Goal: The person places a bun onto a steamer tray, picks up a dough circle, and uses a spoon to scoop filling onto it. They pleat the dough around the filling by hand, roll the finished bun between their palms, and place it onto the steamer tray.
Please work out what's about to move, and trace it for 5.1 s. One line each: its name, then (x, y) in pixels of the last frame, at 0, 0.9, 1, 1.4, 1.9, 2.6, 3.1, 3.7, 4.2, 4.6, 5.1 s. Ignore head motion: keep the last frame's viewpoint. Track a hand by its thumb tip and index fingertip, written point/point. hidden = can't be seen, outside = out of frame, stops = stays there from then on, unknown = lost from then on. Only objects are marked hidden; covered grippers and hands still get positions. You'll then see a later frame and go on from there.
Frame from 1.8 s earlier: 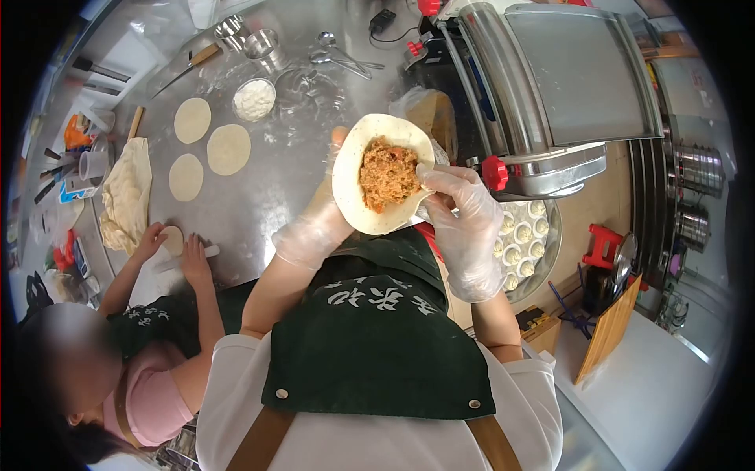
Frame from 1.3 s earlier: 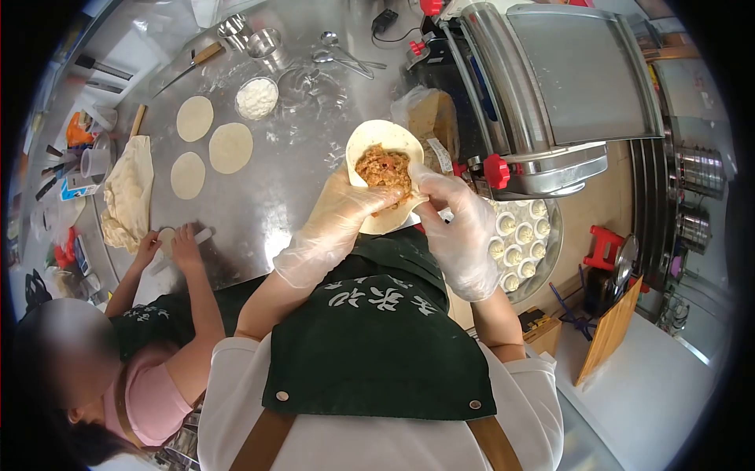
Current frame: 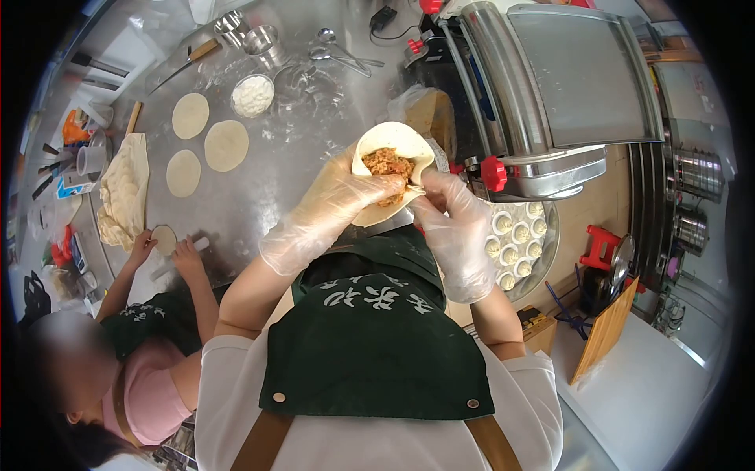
filled dough bun: (390, 172) (381, 172) (378, 172) (380, 177) (382, 189) (382, 196) (370, 189) (370, 183) (388, 185) (390, 192) (379, 184)
left hand: (405, 182)/(399, 152) (402, 182)/(396, 149) (395, 178)/(392, 148) (393, 186)/(396, 153) (392, 195)/(404, 163) (374, 190)/(387, 147) (384, 180)/(395, 155) (377, 174)/(398, 152) (394, 185)/(412, 164) (393, 193)/(416, 161) (385, 181)/(390, 139)
right hand: (409, 199)/(420, 177) (404, 197)/(407, 169) (404, 197)/(403, 171) (398, 197)/(404, 164) (404, 203)/(405, 179) (410, 202)/(416, 178) (391, 206)/(407, 171) (400, 206)/(412, 166) (394, 206)/(412, 169) (398, 207)/(408, 171) (398, 210)/(405, 186)

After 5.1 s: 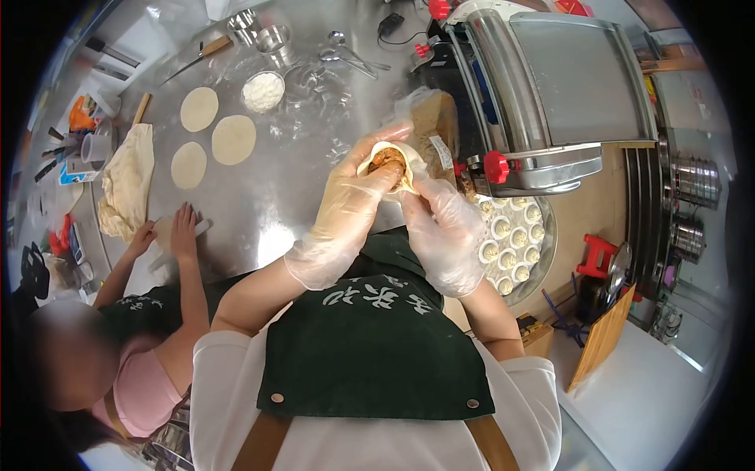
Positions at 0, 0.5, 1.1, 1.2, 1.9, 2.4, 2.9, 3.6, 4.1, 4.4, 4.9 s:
filled dough bun: (390, 167) (391, 175) (404, 164) (408, 161) (410, 174) (411, 161) (406, 175) (432, 238) (456, 223) (456, 249) (472, 226)
left hand: (397, 163)/(402, 127) (398, 177)/(417, 141) (404, 169)/(414, 124) (403, 171)/(410, 131) (410, 172)/(422, 139) (392, 140)/(417, 112) (379, 110)/(434, 145) (438, 153)/(474, 211) (438, 178)/(488, 188) (472, 179)/(492, 216) (455, 186)/(499, 187)
right hand: (407, 193)/(415, 168) (405, 197)/(413, 170) (408, 191)/(420, 163) (410, 186)/(429, 156) (410, 188)/(423, 157) (411, 192)/(434, 174) (417, 211)/(424, 179) (456, 247)/(430, 218) (458, 237)/(470, 213) (474, 254)/(469, 243) (473, 241)/(488, 223)

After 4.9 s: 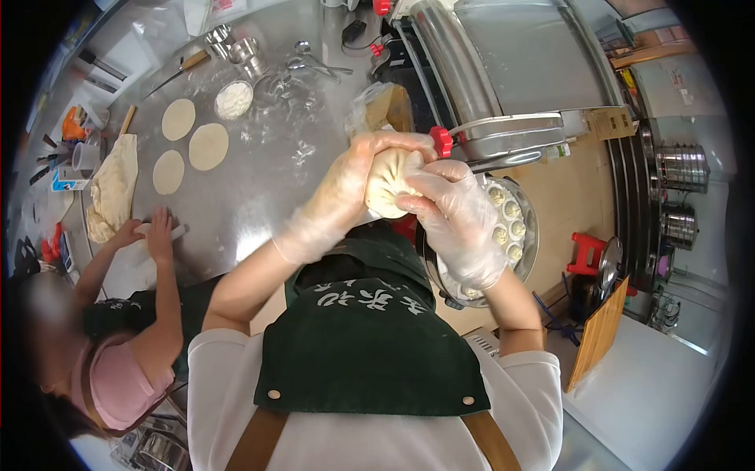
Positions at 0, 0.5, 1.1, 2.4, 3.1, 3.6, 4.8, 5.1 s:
filled dough bun: (393, 183) (378, 174) (418, 188) (295, 267) (285, 205) (287, 202) stops
left hand: (353, 131)/(426, 147) (316, 131)/(390, 137) (351, 153)/(427, 149) (253, 244)/(307, 229) (270, 221)/(273, 194) (271, 212)/(279, 185) (274, 207)/(287, 182) (275, 212)/(287, 186)
right hand: (402, 202)/(409, 177) (515, 171)/(543, 146) (515, 190)/(510, 163) (294, 292)/(291, 233) (293, 204)/(306, 182) (296, 205)/(307, 181) (310, 187)/(310, 178) (305, 202)/(309, 182)

